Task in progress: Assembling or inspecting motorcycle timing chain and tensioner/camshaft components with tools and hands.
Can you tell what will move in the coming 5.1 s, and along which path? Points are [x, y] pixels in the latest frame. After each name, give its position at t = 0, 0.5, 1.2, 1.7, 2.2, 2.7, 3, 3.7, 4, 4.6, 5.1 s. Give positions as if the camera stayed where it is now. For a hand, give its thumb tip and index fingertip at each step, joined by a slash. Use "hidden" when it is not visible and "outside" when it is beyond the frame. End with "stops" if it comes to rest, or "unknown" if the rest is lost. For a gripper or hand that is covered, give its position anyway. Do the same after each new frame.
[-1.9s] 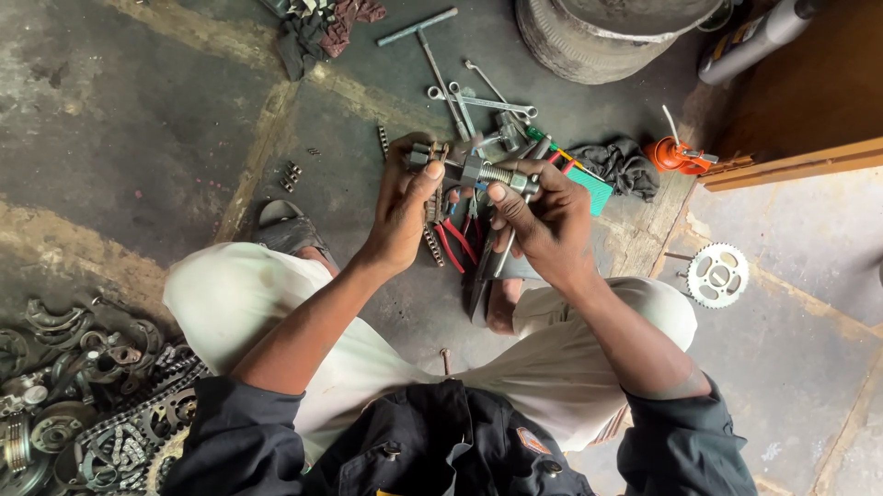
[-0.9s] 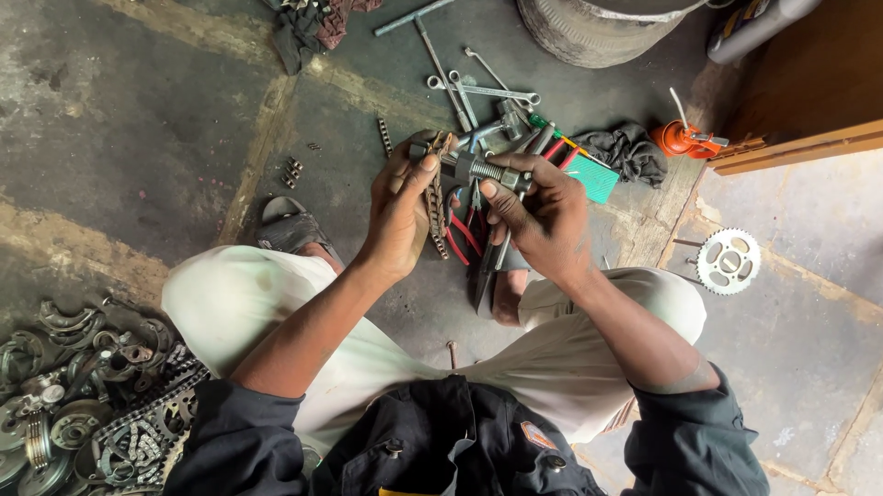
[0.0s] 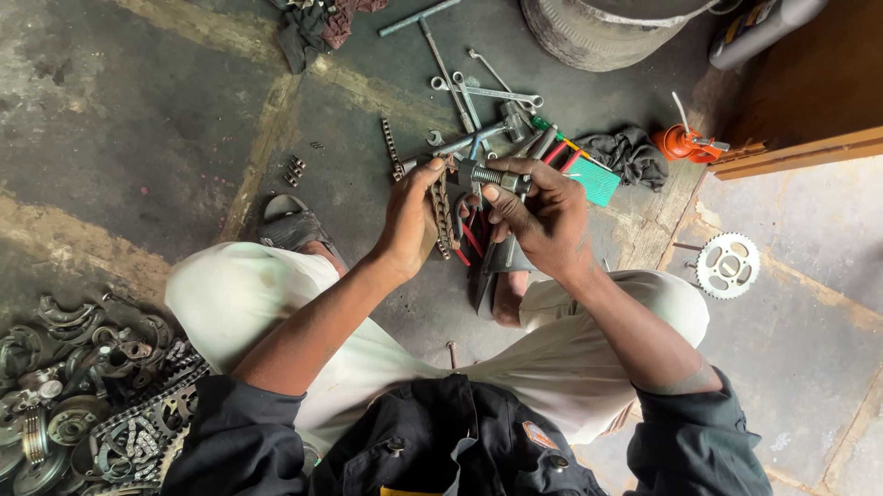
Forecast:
steel chain breaker tool with T-handle: [469, 174] [461, 177] [459, 182] [458, 178] [449, 174] [453, 162] [454, 172] [451, 184] stops
short brownish roller chain piece: [441, 207] [434, 209] [431, 204] [427, 194] [416, 173] [410, 181] [413, 182] [417, 190] stops
left hand: [433, 160]/[460, 166] [429, 162]/[451, 165] [425, 166]/[453, 173] [422, 163]/[438, 166] [412, 164]/[418, 168] [403, 144]/[421, 151] [409, 151]/[421, 163] [415, 145]/[423, 169] [418, 150]/[426, 175] [424, 149]/[431, 172] [417, 144]/[427, 168]
right hand: [488, 193]/[486, 167] [480, 195]/[476, 171] [477, 200]/[474, 173] [479, 195]/[478, 173] [499, 174]/[487, 199] [483, 252]/[479, 202] [473, 256]/[469, 195] [492, 242]/[466, 207] [506, 233]/[477, 196] [508, 201]/[510, 207] [483, 228]/[489, 194]

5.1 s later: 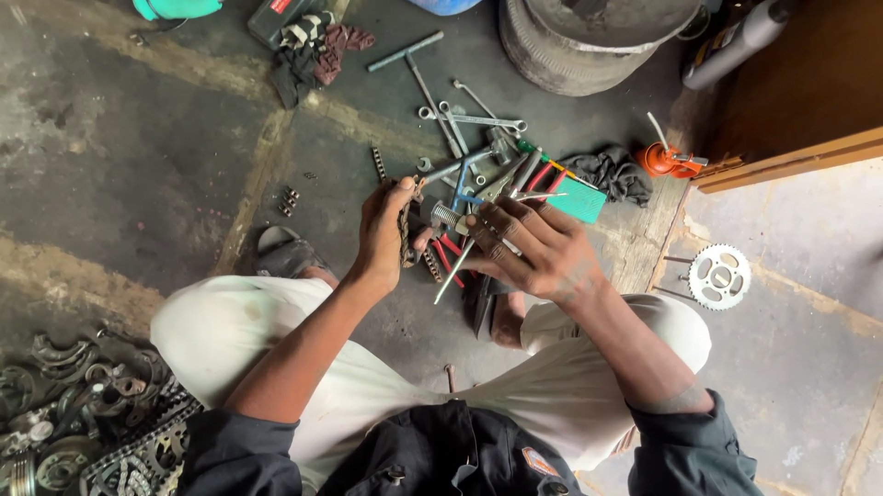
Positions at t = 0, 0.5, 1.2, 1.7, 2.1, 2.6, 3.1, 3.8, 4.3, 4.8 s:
steel chain breaker tool with T-handle: [440, 215] [433, 210] [436, 222] [442, 230] [441, 224] [437, 214] [430, 200] [441, 223] [472, 208] [462, 218]
short brownish roller chain piece: [406, 223] [400, 224] [404, 233] [412, 244] [409, 234] [407, 227] [406, 224] [412, 234] [435, 243] [430, 246]
left hand: [406, 177]/[416, 198] [397, 178]/[408, 196] [406, 186]/[439, 205] [411, 197]/[439, 227] [404, 185]/[425, 217] [401, 185]/[418, 212] [395, 181]/[408, 208] [411, 189]/[427, 210] [435, 184]/[466, 205] [427, 186]/[470, 222]
right hand: [472, 256]/[475, 223] [453, 271]/[466, 213] [471, 294]/[473, 237] [480, 293]/[483, 232] [465, 297]/[476, 220] [467, 285]/[481, 203] [468, 208]/[472, 191] [457, 260]/[475, 215] [494, 213]/[502, 197] [475, 238]/[488, 217]

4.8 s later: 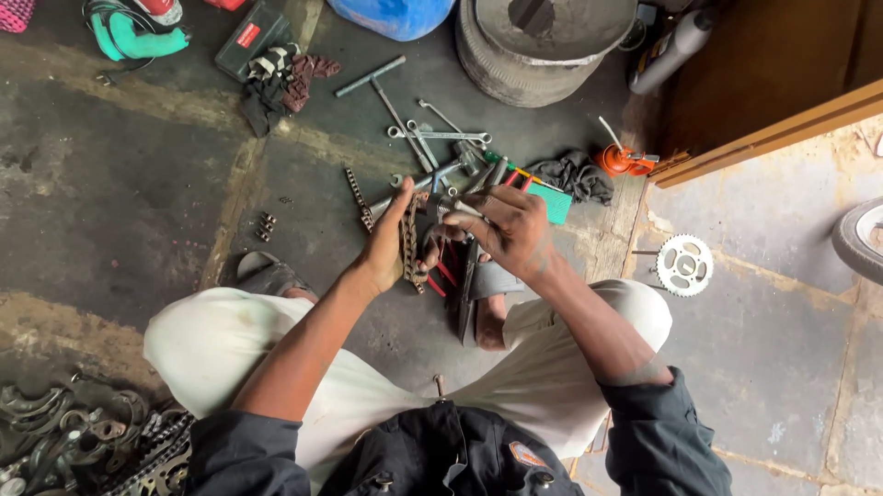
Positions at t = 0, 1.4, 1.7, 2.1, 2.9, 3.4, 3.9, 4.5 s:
steel chain breaker tool with T-handle: [437, 208] [435, 219] [439, 225] [447, 233] [436, 229] [430, 228] [437, 212] [444, 206]
left hand: [402, 180]/[446, 213] [398, 199]/[419, 211] [409, 209]/[422, 229] [422, 215]/[424, 233] [414, 210]/[419, 234] [400, 203]/[413, 229] [408, 196]/[424, 219] [416, 185]/[441, 208]
right hand: [451, 225]/[463, 204] [476, 208]/[478, 166] [483, 185]/[469, 179] [476, 198]/[468, 186] [449, 208]/[456, 226] [455, 207]/[461, 227] [456, 193]/[475, 202] [463, 177]/[488, 198]

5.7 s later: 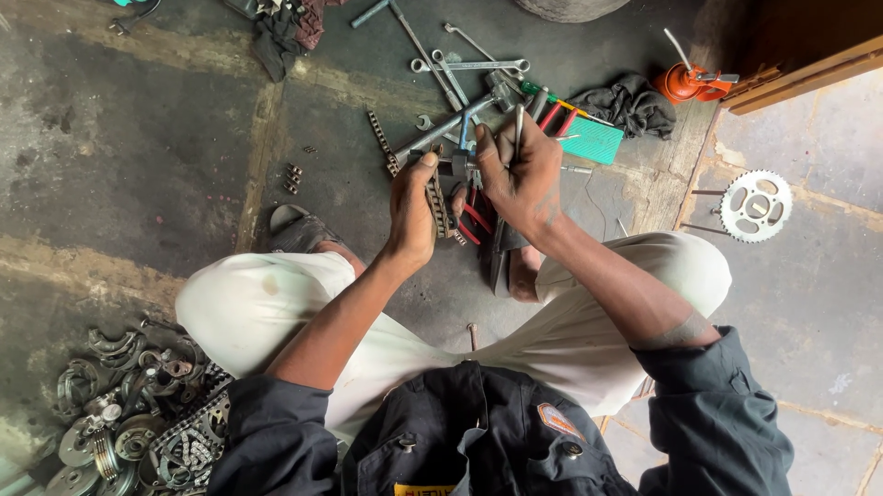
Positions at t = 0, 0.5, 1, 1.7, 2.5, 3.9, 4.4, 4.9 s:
steel chain breaker tool with T-handle: [461, 165] [458, 164] [463, 166] [461, 167] [457, 177] [456, 182] [453, 184] [466, 181]
left hand: [429, 156]/[458, 176] [427, 148]/[449, 155] [433, 148]/[453, 166] [422, 154]/[440, 170] [423, 160]/[441, 176] [417, 165]/[437, 181] [417, 155]/[425, 181] [474, 209]/[464, 188]
right hand: [483, 130]/[509, 159] [480, 131]/[510, 158] [481, 130]/[509, 158] [485, 241]/[487, 132] [497, 246]/[491, 147] [489, 228]/[487, 145] [479, 224]/[501, 157] [496, 225]/[520, 176]

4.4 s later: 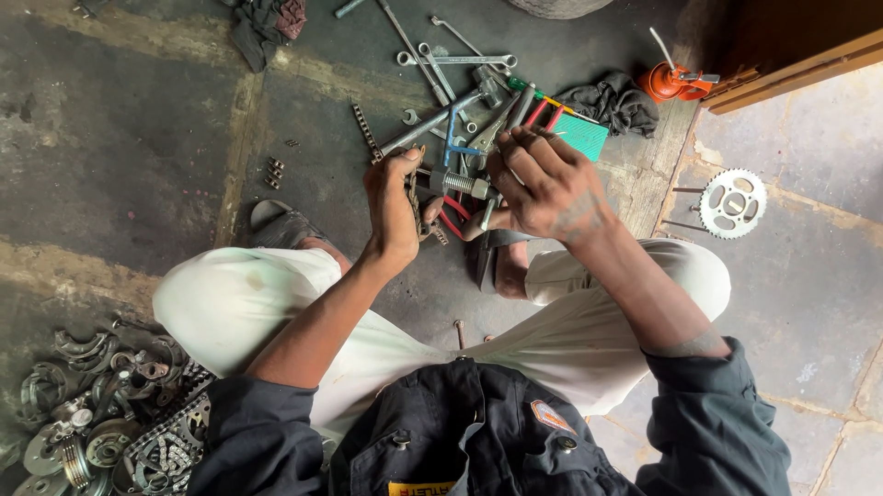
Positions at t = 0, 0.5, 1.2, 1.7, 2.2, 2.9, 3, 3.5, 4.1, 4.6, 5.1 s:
steel chain breaker tool with T-handle: [444, 180] [458, 177] [453, 175] [436, 152] [434, 158] [454, 195] [454, 194] [457, 199] [452, 198] [450, 193] [455, 214]
short brownish roller chain piece: [414, 197] [424, 180] [415, 176] [403, 154] [399, 156] [424, 185] [424, 188] [425, 229] [418, 232] [412, 235] [427, 242]
left hand: [408, 151]/[417, 177] [467, 205]/[456, 185] [472, 192]/[453, 156] [456, 158]/[429, 148] [452, 171]/[434, 150] [432, 155]/[434, 187] [433, 155]/[433, 187] [441, 159]/[439, 187] [435, 160]/[430, 189] [431, 160]/[420, 187] [440, 184]/[437, 209]
right hand: [470, 221]/[493, 154] [488, 221]/[512, 172] [489, 178]/[504, 167] [496, 155]/[474, 150] [488, 177]/[486, 172] [448, 236]/[458, 193] [448, 233]/[467, 201] [480, 217]/[484, 210] [484, 216]/[476, 203] [477, 212]/[472, 193] [499, 196]/[485, 193]

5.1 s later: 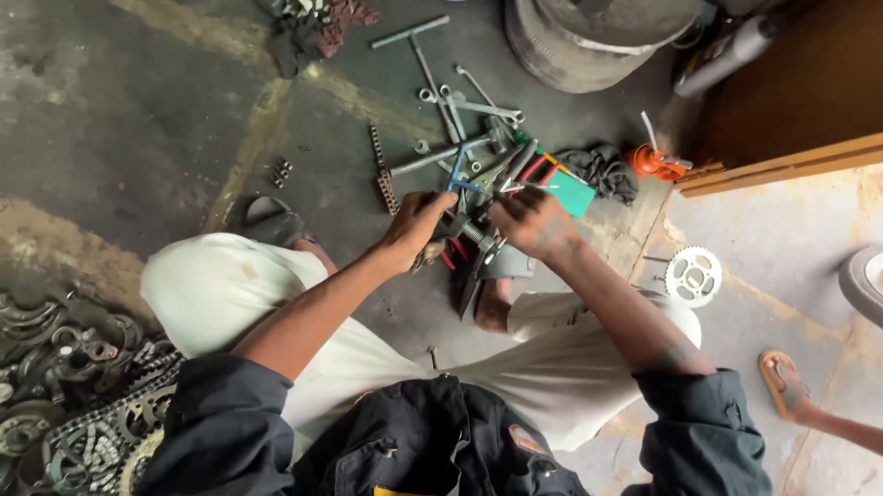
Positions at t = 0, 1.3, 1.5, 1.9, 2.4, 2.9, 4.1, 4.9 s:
steel chain breaker tool with T-handle: [461, 227] [463, 219] [463, 217] [464, 214] [465, 211] [467, 208] [476, 202] [475, 201]
short brownish roller chain piece: [430, 249] [438, 217] [439, 217] [433, 220] [433, 224] [433, 228] [441, 211] [439, 214]
left hand: [453, 196]/[445, 219] [454, 185]/[459, 200] [456, 181]/[461, 201] [440, 182]/[445, 200] [450, 183]/[453, 198] [452, 181]/[456, 203] [448, 185]/[455, 196] [445, 181]/[459, 188]
right hand: [504, 217]/[492, 212] [466, 232]/[480, 198] [461, 235]/[481, 196] [460, 233]/[482, 197] [464, 230]/[486, 193] [466, 227]/[485, 192] [477, 224]/[502, 195] [480, 223]/[504, 194]

